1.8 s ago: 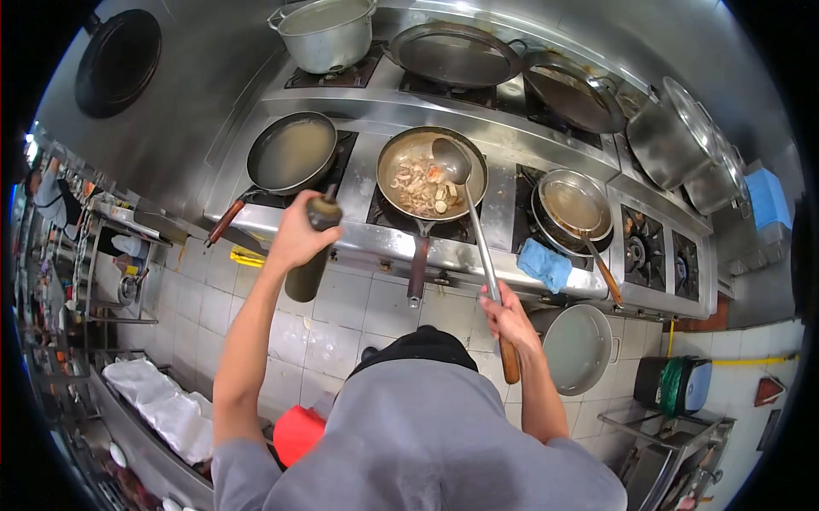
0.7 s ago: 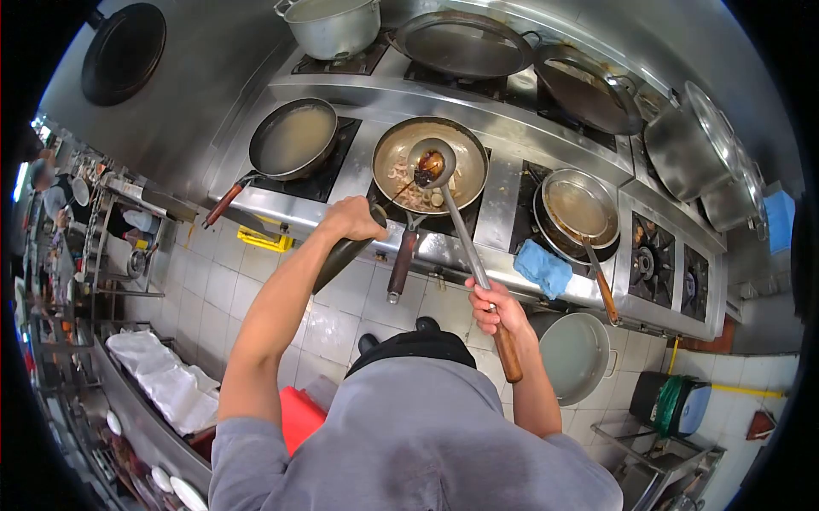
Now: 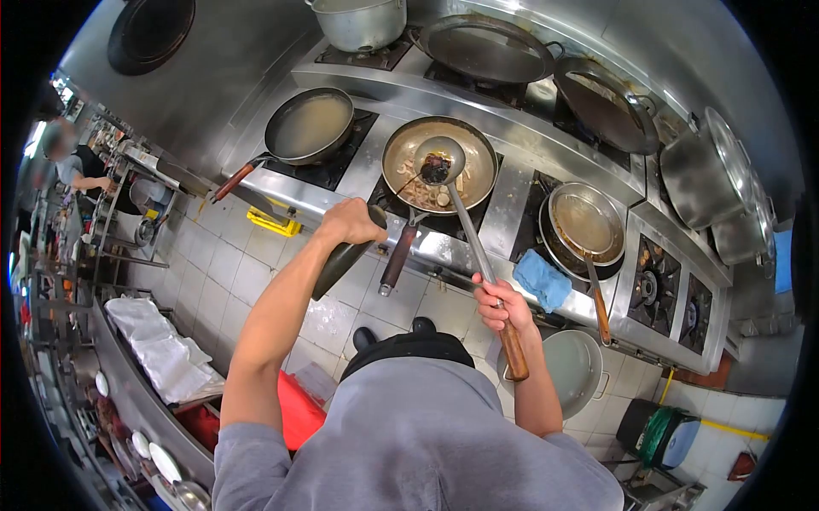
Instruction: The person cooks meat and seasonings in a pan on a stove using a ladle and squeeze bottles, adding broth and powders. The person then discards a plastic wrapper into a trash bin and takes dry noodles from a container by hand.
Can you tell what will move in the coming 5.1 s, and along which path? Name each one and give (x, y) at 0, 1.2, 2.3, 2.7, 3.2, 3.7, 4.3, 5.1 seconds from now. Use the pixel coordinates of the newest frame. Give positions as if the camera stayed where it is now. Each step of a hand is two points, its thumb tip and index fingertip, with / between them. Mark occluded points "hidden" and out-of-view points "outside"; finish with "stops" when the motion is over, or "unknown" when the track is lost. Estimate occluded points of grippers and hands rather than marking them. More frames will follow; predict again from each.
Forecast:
long metal ladle with wooden handle: (476, 247) (486, 225) (481, 240) (479, 246) (486, 245) (481, 248) (475, 252) (450, 260)
dark squeeze bottle with dark cap: (346, 253) (290, 374) outside outside stops
squeeze bottle of dark sauce with white cap: hidden hidden hidden hidden hidden hidden (233, 287) (351, 221)
left hand: (379, 235)/(360, 222) (286, 363)/(251, 357) outside outside outside unknown
right hand: (489, 279)/(477, 277) (483, 258)/(488, 249) (457, 269)/(464, 275) (471, 264)/(479, 275) (486, 263)/(492, 267) unknown

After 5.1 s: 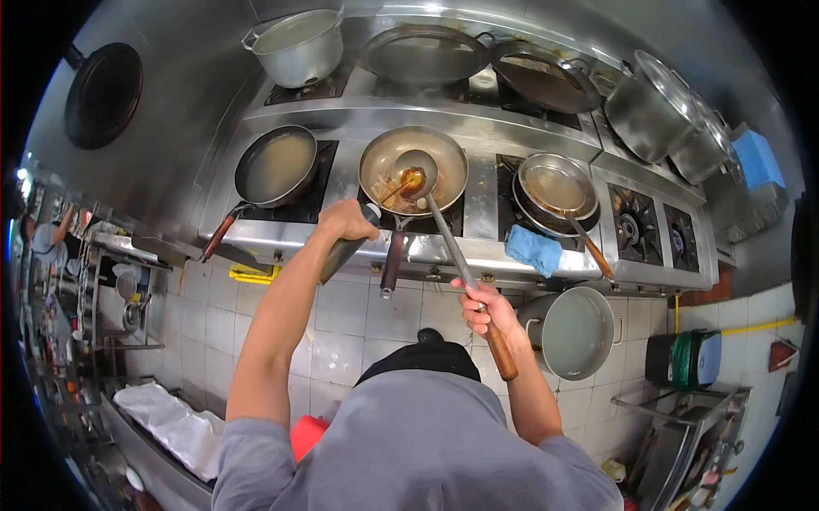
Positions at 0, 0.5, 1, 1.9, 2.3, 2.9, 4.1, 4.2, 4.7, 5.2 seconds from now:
long metal ladle with wooden handle: (453, 249) (476, 234) (478, 230) (470, 223) (476, 258) (481, 231) (481, 245) (460, 241) (449, 250) (491, 234)
frying pan with meat: (413, 175) (413, 175) (413, 175) (413, 175) (413, 175) (413, 175) (404, 191) (408, 185) (406, 181) (413, 175)
squeeze bottle of dark sauce with white cap: (348, 243) (362, 249) (360, 245) outside outside hidden hidden hidden hidden hidden
left hand: (370, 235)/(352, 222) (383, 232)/(359, 218) (379, 219)/(348, 208) outside outside outside (406, 268)/(408, 282) (405, 268)/(407, 281) (401, 266)/(401, 277) (407, 254)/(407, 269)
right hand: (469, 285)/(455, 283) (497, 252)/(478, 253) (503, 242)/(487, 246) (477, 241)/(478, 237) (493, 267)/(497, 269) (486, 250)/(491, 249) (493, 270)/(503, 265) (477, 271)/(487, 267) (470, 272)/(482, 268) (506, 256)/(513, 248)

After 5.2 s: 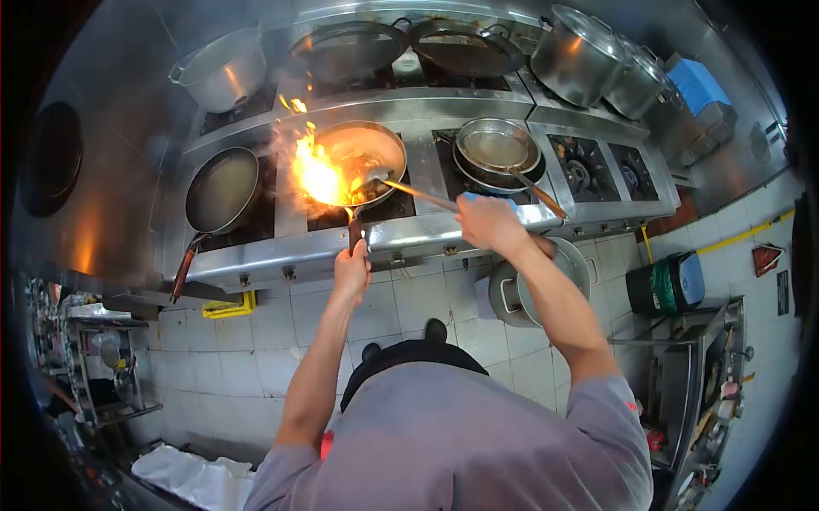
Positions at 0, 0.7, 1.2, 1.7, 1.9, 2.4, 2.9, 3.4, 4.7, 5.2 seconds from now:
long metal ladle with wooden handle: (442, 202) (442, 199) (420, 204) (392, 241) (392, 250) (488, 315) (552, 356) (583, 337) (601, 355) (581, 356)
frying pan with meat: (354, 167) (349, 170) (343, 181) (342, 189) (347, 194) (425, 246) (520, 307) (499, 328) (520, 320) (528, 307)
left hand: (365, 242)/(369, 257) (363, 247)/(366, 264) (360, 261)/(362, 276) (360, 274)/(355, 276) (354, 289)/(346, 286) (450, 374)/(440, 368) (528, 411)/(520, 408) (509, 426)/(503, 424) (517, 407)/(513, 404) (527, 400)/(521, 396)
right hand: (461, 219)/(466, 211) (459, 216)/(463, 206) (438, 222)/(445, 219) (404, 280)/(415, 284) (406, 288)/(414, 291) (511, 347)/(512, 342) (572, 379)/(578, 382) (578, 359)/(578, 361) (603, 365)/(602, 374) (582, 387)/(586, 388)

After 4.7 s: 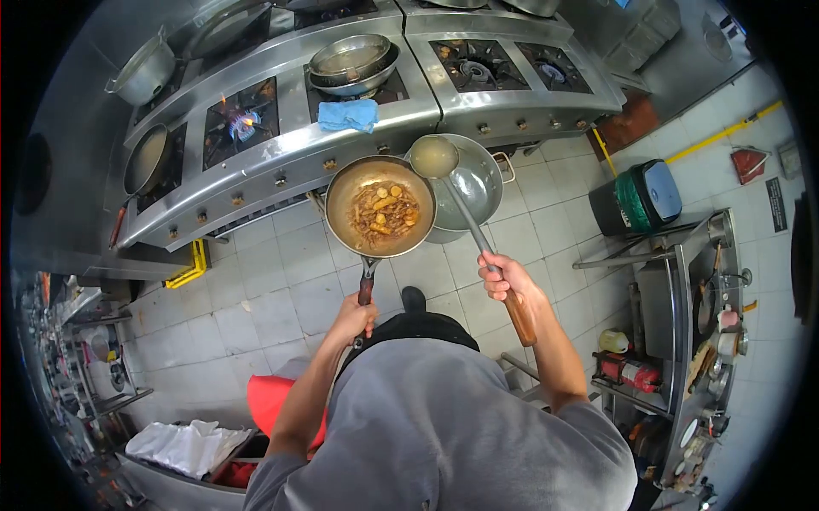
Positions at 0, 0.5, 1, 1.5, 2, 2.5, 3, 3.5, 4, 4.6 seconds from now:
long metal ladle with wooden handle: (477, 235) (460, 244) (480, 223) (455, 235) (468, 232) (453, 235) (479, 222) (463, 227) (480, 215) (362, 169)
frying pan with meat: (380, 210) (385, 193) (355, 198) (341, 211) (361, 207) (372, 194) (348, 193) (341, 194) (351, 194) (291, 152)
left hand: (378, 308)/(371, 303) (384, 298)/(376, 292) (367, 305)/(357, 300) (359, 318)/(351, 315) (371, 307)/(364, 303) (380, 299)/(372, 295) (368, 300)/(358, 297) (370, 301)/(361, 300) (379, 294)/(369, 292) (306, 249)/(296, 248)
right hand: (485, 249)/(486, 262) (469, 285)/(479, 288) (482, 246)/(489, 247) (457, 242)/(460, 249) (474, 248)/(477, 259) (463, 274)/(473, 278) (478, 241)/(486, 243) (465, 237)/(471, 244) (489, 233)/(493, 245) (376, 212)/(387, 216)

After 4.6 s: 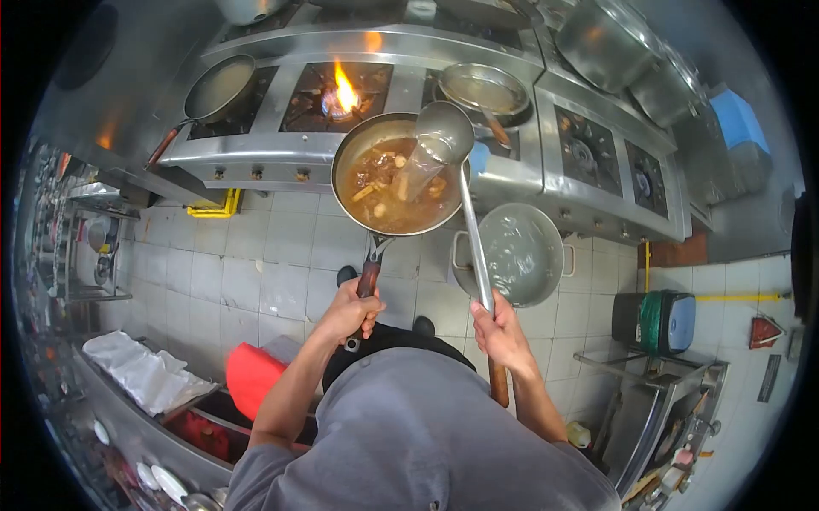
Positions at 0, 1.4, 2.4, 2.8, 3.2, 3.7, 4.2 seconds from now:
long metal ladle with wooden handle: (476, 249) (378, 103) (389, 124) (349, 222) (339, 361) (340, 414) (334, 430)
frying pan with meat: (398, 178) (330, 80) (333, 86) stops
left hand: (384, 301)/(374, 294) (296, 124)/(298, 131) (402, 425)/(410, 428) (396, 468)/(396, 469) outside outside outside
right hand: (474, 301)/(480, 308) (380, 144)/(388, 137) (380, 148)/(388, 144) (345, 257)/(362, 260) (372, 360)/(385, 350) (371, 400)/(376, 387) (369, 414)/(373, 404)

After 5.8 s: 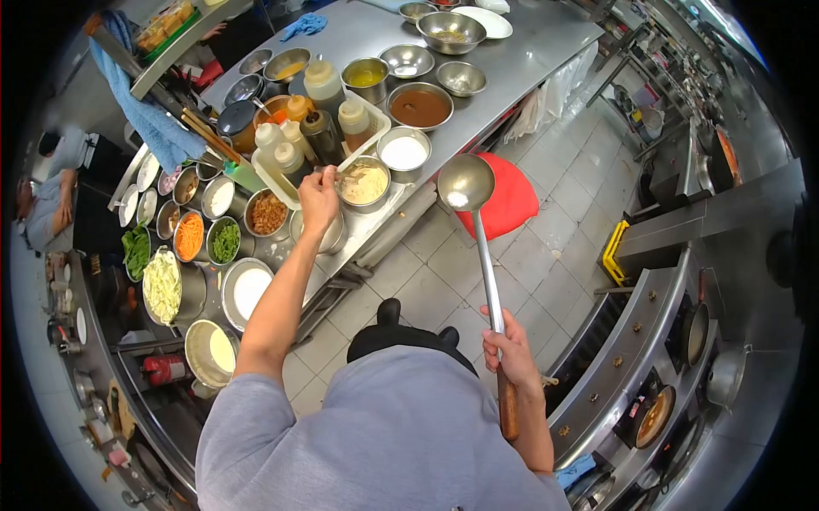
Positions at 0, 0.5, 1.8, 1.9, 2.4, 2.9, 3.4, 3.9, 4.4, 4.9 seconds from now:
long metal ladle with wooden handle: (490, 281) (478, 274) (461, 274) (461, 273) (451, 275) (490, 286) (651, 434) (632, 442) (638, 443) (650, 423)
small metal spoon: (344, 178) (342, 176) (321, 181) (320, 180) (353, 167) (359, 180) hidden hidden hidden hidden
left hand: (334, 167)/(336, 172) (324, 166)/(333, 174) (291, 176)/(301, 176) (291, 177)/(301, 177) (318, 167)/(328, 166) (352, 182)/(352, 178) (397, 194)/(386, 162) (500, 245)/(505, 219) (499, 271)/(509, 250) (570, 256)/(577, 247)
right hand: (486, 330)/(482, 309) (477, 326)/(472, 304) (465, 327)/(460, 305) (465, 327)/(459, 304) (456, 323)/(449, 302) (493, 339)/(484, 316) (636, 435)/(641, 430) (629, 438)/(629, 441) (631, 441)/(633, 446) (641, 427)/(645, 431)

